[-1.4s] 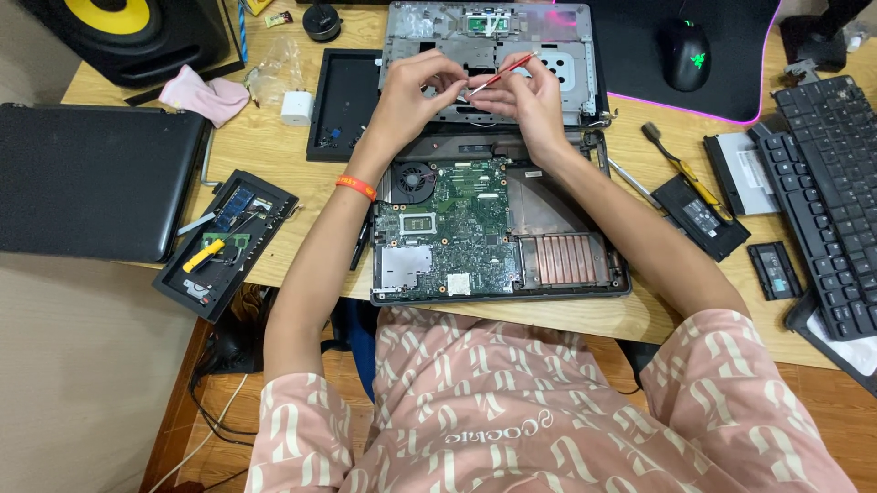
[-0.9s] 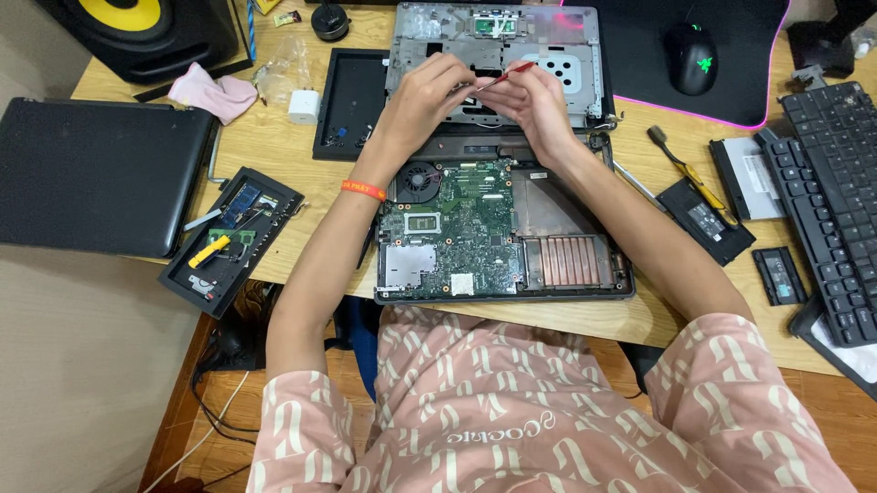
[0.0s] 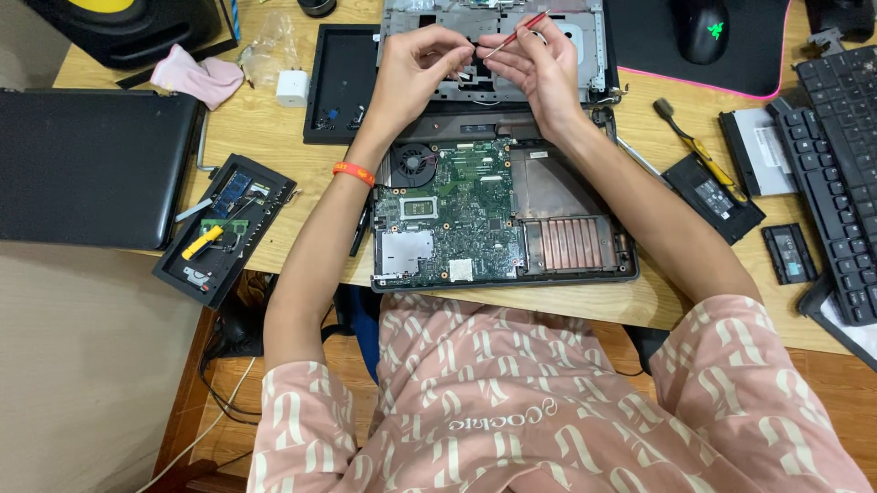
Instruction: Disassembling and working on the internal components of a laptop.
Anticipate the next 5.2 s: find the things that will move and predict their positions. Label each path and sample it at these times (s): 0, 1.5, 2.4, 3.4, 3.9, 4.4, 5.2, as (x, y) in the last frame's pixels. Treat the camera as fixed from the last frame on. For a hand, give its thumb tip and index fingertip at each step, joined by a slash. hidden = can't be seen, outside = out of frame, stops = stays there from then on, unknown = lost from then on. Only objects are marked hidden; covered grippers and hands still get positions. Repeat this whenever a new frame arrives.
red precision screwdriver: (515, 36) (512, 66) (541, 165) (539, 178) stops
left hand: (466, 51)/(470, 48) (452, 62)/(464, 67) (481, 169)/(491, 170) (473, 176)/(484, 174) (475, 178)/(486, 178) (476, 179)/(486, 179) (477, 186)/(485, 182)
right hand: (525, 27)/(516, 30) (509, 70)/(512, 59) (536, 174)/(547, 160) (535, 184)/(545, 173) (533, 187)/(545, 176) (535, 184)/(547, 176) (523, 187)/(534, 174)

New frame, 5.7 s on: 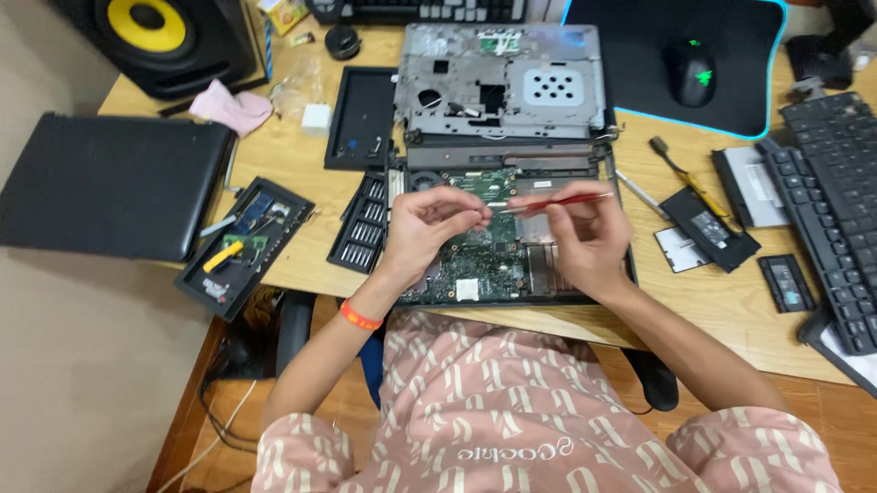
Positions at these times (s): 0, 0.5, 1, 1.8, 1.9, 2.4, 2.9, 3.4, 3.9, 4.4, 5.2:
red precision screwdriver: (551, 203) (541, 219) (540, 235) (545, 224) (550, 218) (536, 154) stops
left hand: (475, 216)/(478, 207) (475, 224)/(483, 219) (479, 228)/(485, 223) (490, 240)/(501, 225) (491, 238)/(504, 219) (487, 239)/(492, 210) stops
right hand: (550, 208)/(559, 198) (536, 218)/(552, 206) (533, 234)/(545, 222) (528, 226)/(541, 212) (532, 219)/(545, 209) (536, 157)/(541, 147) (528, 157)/(534, 150) (527, 159)/(533, 149) stops

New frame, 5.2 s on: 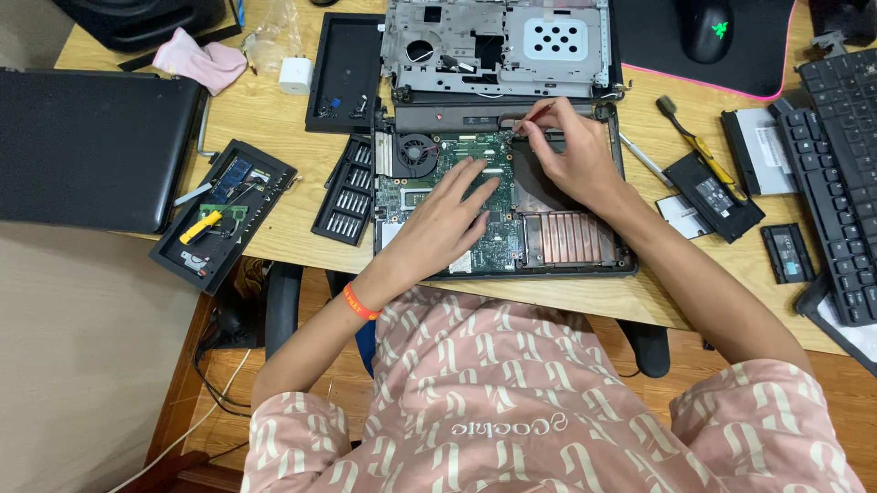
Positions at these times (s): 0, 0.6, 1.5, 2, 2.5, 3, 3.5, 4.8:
left hand: (485, 214)/(493, 178) (485, 142)/(487, 131) (509, 138)/(509, 125) (511, 138)/(512, 127) (509, 142)/(513, 129) (508, 138)/(514, 127) (510, 143)/(509, 135) (507, 133)/(517, 122)
right hand: (528, 126)/(535, 113) (532, 126)/(536, 113) (531, 123)/(538, 111) (533, 121)/(541, 111) (539, 117)/(549, 108) (542, 113)/(552, 105) (542, 120)/(551, 109) (530, 121)/(544, 114)

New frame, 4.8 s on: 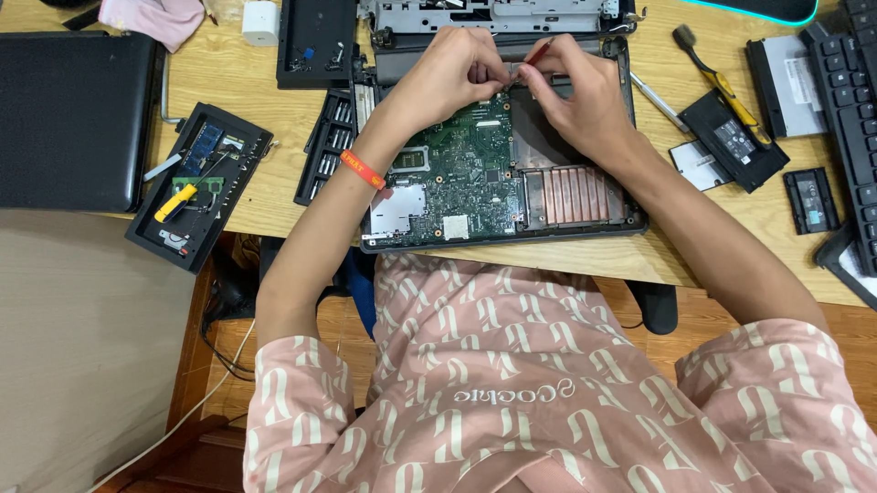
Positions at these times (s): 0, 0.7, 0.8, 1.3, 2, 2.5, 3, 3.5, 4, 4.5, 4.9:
red precision screwdriver: (532, 59) (524, 53) (519, 53) (506, 52) (509, 51) (508, 55) (508, 58) (508, 58) (510, 43) (511, 53) (513, 53)
left hand: (500, 86)/(510, 73) (506, 93)/(500, 74) (504, 93)/(496, 77) (501, 95)/(499, 76) (503, 94)/(505, 71) (501, 96)/(492, 79) (505, 94)/(504, 77) (510, 90)/(496, 75) (515, 78)/(514, 58) (511, 70)/(520, 54) (518, 70)/(510, 54)
right hand: (524, 71)/(540, 61) (513, 65)/(518, 62) (510, 65)/(517, 60) (505, 67)/(505, 55) (501, 61)/(504, 41) (498, 69)/(519, 59) (511, 57)/(507, 48) (493, 73)/(508, 54) (507, 50)/(520, 40) (515, 45)/(512, 25) (502, 58)/(530, 35)

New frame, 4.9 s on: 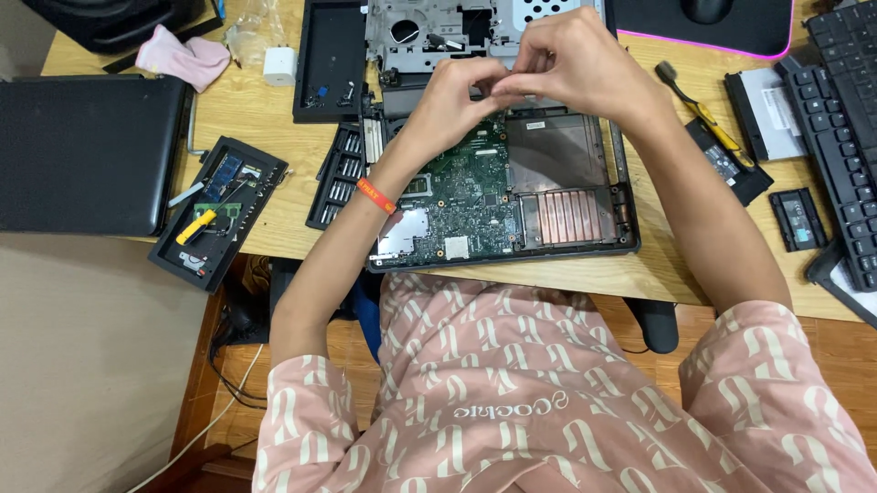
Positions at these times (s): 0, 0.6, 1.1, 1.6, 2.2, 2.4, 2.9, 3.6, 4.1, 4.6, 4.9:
left hand: (518, 100)/(510, 86) (520, 99)/(513, 78) (507, 94)/(514, 91) (511, 99)/(502, 89) (512, 107)/(502, 92) (507, 102)/(502, 92) (516, 118)/(511, 98) (513, 114)/(504, 101) (502, 124)/(498, 107) stops
right hand: (503, 89)/(528, 69) (511, 81)/(528, 68) (519, 97)/(513, 80) (503, 92)/(506, 74) (507, 85)/(524, 72) (501, 95)/(514, 73) (516, 93)/(507, 83) (511, 107)/(504, 92) (511, 109)/(505, 96) (510, 105)/(507, 90) (517, 91)/(515, 78)

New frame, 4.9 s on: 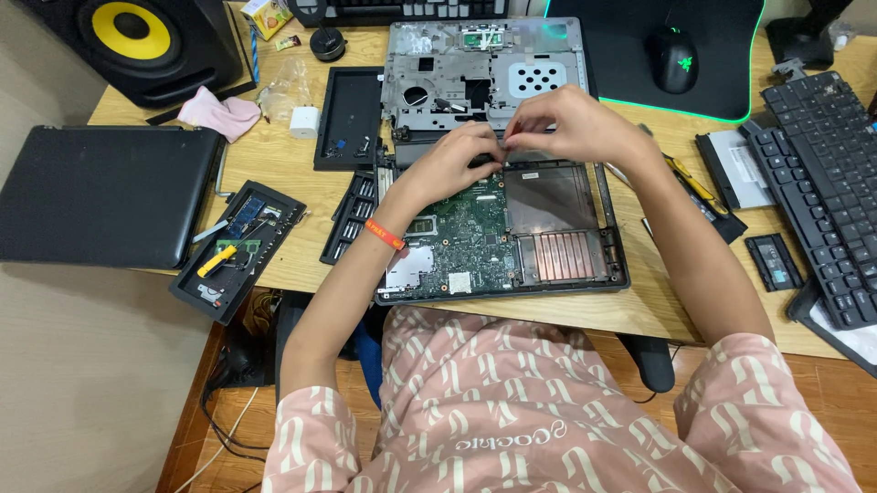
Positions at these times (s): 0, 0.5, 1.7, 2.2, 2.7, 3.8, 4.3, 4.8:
red precision screwdriver: (508, 142) (546, 90) (541, 110) (541, 131) (547, 132) (580, 108) (590, 97) hidden
left hand: (498, 172)/(497, 161) (465, 128)/(469, 119) (343, 229)/(340, 194) (360, 243)/(340, 199) (354, 243)/(324, 210) (429, 306)/(439, 267) stops
right hand: (514, 145)/(512, 134) (555, 91)/(544, 97) (540, 114)/(547, 111) (525, 150)/(536, 129) (528, 153)/(538, 133) (567, 106)/(576, 101) (578, 98)/(581, 92) (550, 89)/(599, 80)

